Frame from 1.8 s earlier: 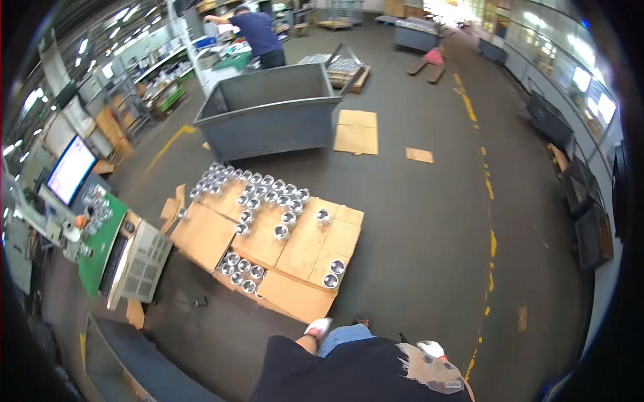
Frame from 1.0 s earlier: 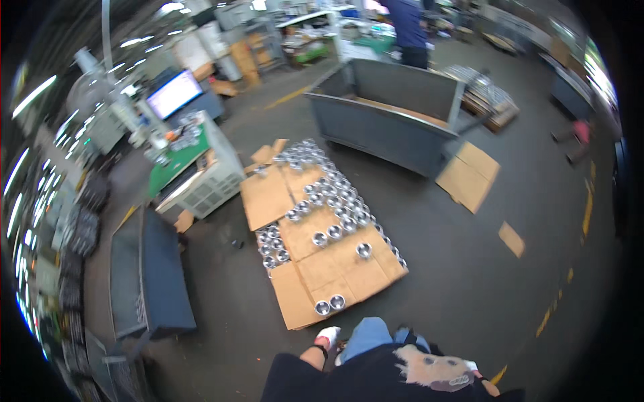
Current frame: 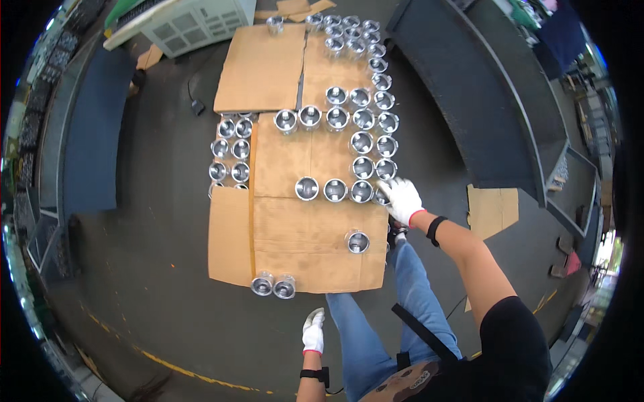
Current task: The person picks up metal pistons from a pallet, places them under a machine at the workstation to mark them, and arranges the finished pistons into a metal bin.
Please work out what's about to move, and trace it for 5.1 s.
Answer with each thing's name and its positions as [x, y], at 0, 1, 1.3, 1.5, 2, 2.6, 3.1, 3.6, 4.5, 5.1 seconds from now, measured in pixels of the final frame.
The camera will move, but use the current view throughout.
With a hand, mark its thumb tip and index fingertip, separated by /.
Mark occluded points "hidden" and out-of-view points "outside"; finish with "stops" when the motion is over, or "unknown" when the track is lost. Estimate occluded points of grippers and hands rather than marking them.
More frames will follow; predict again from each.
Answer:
metal piston: [307, 188] [303, 187] [301, 194] [308, 200] [309, 220] [339, 201] [338, 198] [397, 324] hidden hidden
metal piston: [335, 190] [335, 190] [335, 190] [337, 189] [330, 202] [367, 194] [366, 198] [425, 314] hidden hidden
metal piston: [384, 195] [363, 220] [381, 225] [407, 235] [421, 245] [444, 222] [470, 242] [472, 256] [373, 280] [281, 288]
metal piston: [385, 169] [381, 197] [395, 198] [420, 207] [438, 220] [458, 199] [479, 220] [482, 236] hidden hidden
metal piston: [362, 192] [359, 193] [371, 200] [398, 209] [416, 218] [440, 196] [463, 221] [468, 240] hidden hidden
metal piston: [362, 168] [362, 168] [362, 168] [362, 168] [362, 168] [362, 168] [357, 176] [412, 303] hidden hidden
left hand: [320, 313]/[322, 309] [325, 185]/[314, 176] [320, 184]/[305, 180] [331, 190]/[305, 184] [325, 207]/[303, 200] [355, 203]/[342, 175] [358, 201]/[346, 187] [415, 326]/[399, 316] outside outside
right hand: [388, 204]/[380, 184] [366, 206]/[360, 199] [379, 209]/[378, 207] [406, 221]/[404, 219] [427, 237]/[422, 230] [447, 217]/[441, 208] [470, 235]/[466, 232] [474, 252]/[468, 242] [382, 293]/[372, 285] [292, 280]/[282, 265]

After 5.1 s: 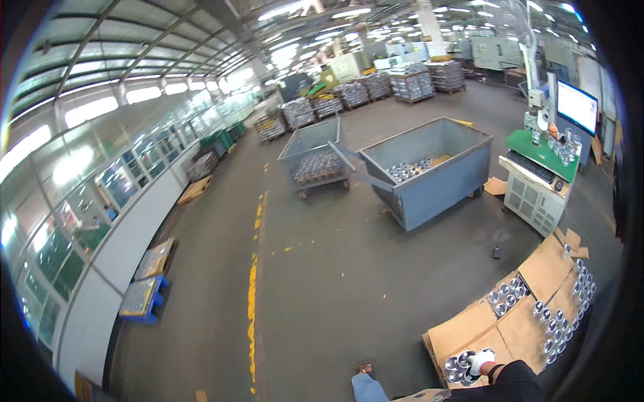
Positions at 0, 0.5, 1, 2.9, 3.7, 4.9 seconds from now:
metal piston: hidden hidden hidden [537, 151] [531, 138] [531, 138]
metal piston: [456, 374] [436, 363] hidden [552, 157] [543, 143] [543, 143]
metal piston: hidden hidden hidden [562, 161] [552, 150] [552, 150]
left hand: [303, 368]/[294, 361] [339, 283]/[337, 276] [395, 236]/[394, 230] [535, 156]/[541, 155] [525, 140]/[528, 143] [498, 138]/[492, 142]
right hand: [470, 374]/[472, 365] [434, 373]/[439, 370] [452, 332]/[457, 331] [555, 166]/[559, 164] [526, 145]/[527, 150] [518, 137]/[519, 143]

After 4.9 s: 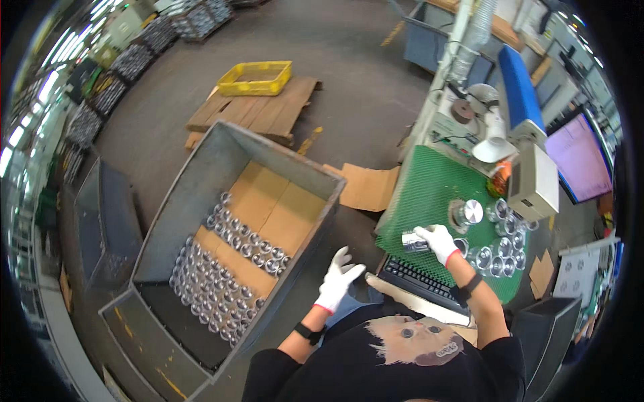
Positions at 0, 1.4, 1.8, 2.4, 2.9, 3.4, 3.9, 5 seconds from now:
metal piston: [416, 241] [464, 266] [490, 255] [460, 215] [463, 212] [463, 210] [464, 209] [469, 210]
metal piston: [469, 212] [469, 212] [433, 233] [366, 264] [360, 275] [376, 259] [380, 244] [400, 253]
left hand: [363, 267]/[345, 248] [424, 233]/[417, 216] [450, 218]/[451, 205] [368, 272]/[352, 250] [363, 286]/[344, 264] [371, 265]/[361, 249] [348, 231]/[380, 234] [408, 272]/[391, 212]
right hand: [417, 227]/[417, 235] [481, 255]/[459, 247] [504, 252]/[484, 240] [448, 229]/[462, 207] [454, 224]/[466, 202] [456, 219]/[461, 200] [461, 211]/[473, 201] [424, 265]/[411, 262]

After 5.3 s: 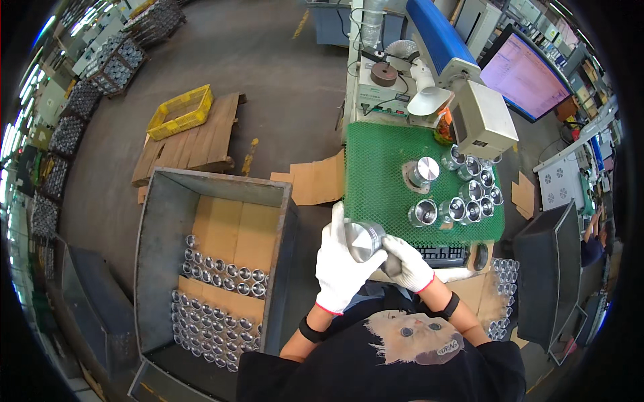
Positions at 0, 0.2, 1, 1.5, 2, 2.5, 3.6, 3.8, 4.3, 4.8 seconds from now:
metal piston: [426, 170] [426, 170] [426, 170] [426, 170] [426, 170] [426, 170] [390, 185] [354, 240] [340, 269] [346, 241]
metal piston: [424, 212] [424, 212] [424, 212] [424, 212] [418, 236] [351, 227] [414, 180] [420, 175] stops
metal piston: [363, 240] [359, 248] [384, 138] stops
left hand: [380, 253]/[336, 204] [362, 246]/[340, 221] [358, 256]/[343, 245] [371, 266]/[361, 249] [331, 286]/[317, 271] [371, 252]/[339, 212] [399, 195]/[376, 171] [365, 247]/[340, 225] [350, 276]/[323, 257] [366, 253]/[318, 222]
right hand: [385, 237]/[371, 239] [372, 241]/[359, 243] [371, 164]/[372, 153] [429, 235]/[427, 226] [406, 248]/[416, 241] [379, 232]/[357, 225] [442, 189]/[441, 174] [414, 191]/[421, 161] [415, 188]/[416, 162] [412, 168]/[416, 161]

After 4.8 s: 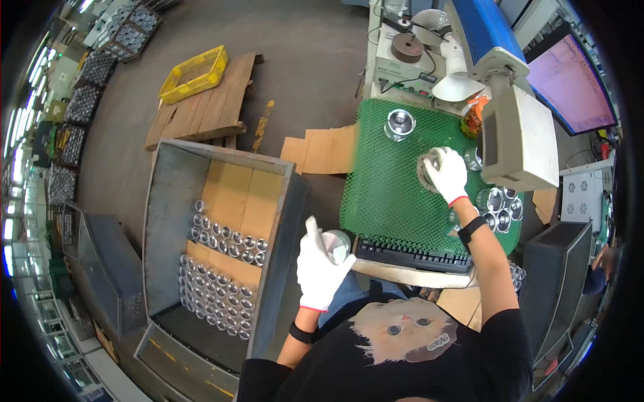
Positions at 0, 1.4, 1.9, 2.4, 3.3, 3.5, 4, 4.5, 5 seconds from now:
metal piston: [334, 246] [348, 259] [389, 147] stops
metal piston: [435, 166] [440, 170] [440, 170] [440, 170] [440, 170] [440, 170] [418, 185] [393, 201] [319, 267]
metal piston: [465, 218] [465, 218] [465, 218] [465, 218] [327, 272] [360, 248] [441, 270] [438, 176] [433, 168]
left hand: [357, 257]/[309, 219] [350, 261]/[340, 235] [333, 259]/[328, 246] [368, 247]/[361, 230] [297, 256]/[324, 238] [354, 254]/[356, 236] [444, 184]/[439, 155] [399, 213]/[380, 180] [320, 266]/[307, 249]
right hand: [427, 162]/[434, 153] [354, 269]/[348, 257] [381, 152]/[381, 153] [433, 251]/[435, 251] [349, 267]/[337, 249] [400, 234]/[371, 219] [454, 259]/[442, 256] [428, 192]/[441, 163] [427, 180]/[431, 155]

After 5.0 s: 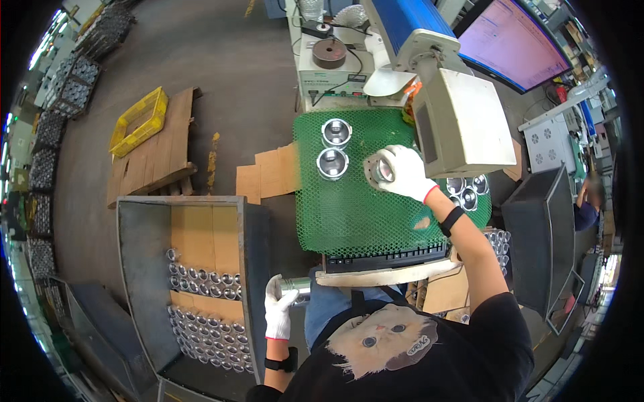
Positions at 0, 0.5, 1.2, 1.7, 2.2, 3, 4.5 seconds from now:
metal piston: [294, 291] [286, 280] [326, 274] [340, 217] [333, 193] stops
metal piston: [451, 209] [451, 209] [451, 209] [451, 209] [451, 209] [388, 257] [406, 226]
left hand: [295, 291]/[279, 276] [252, 276]/[288, 259] [340, 278]/[295, 240] [321, 283]/[302, 261] [330, 270]/[314, 250] [319, 281]/[305, 263] [392, 231]/[396, 221]
right hand: [381, 181]/[380, 156] [384, 173]/[392, 155] [346, 288]/[332, 269] [338, 227]/[342, 219] [349, 251]/[346, 236] [392, 250]/[391, 248] [428, 249]/[414, 199]

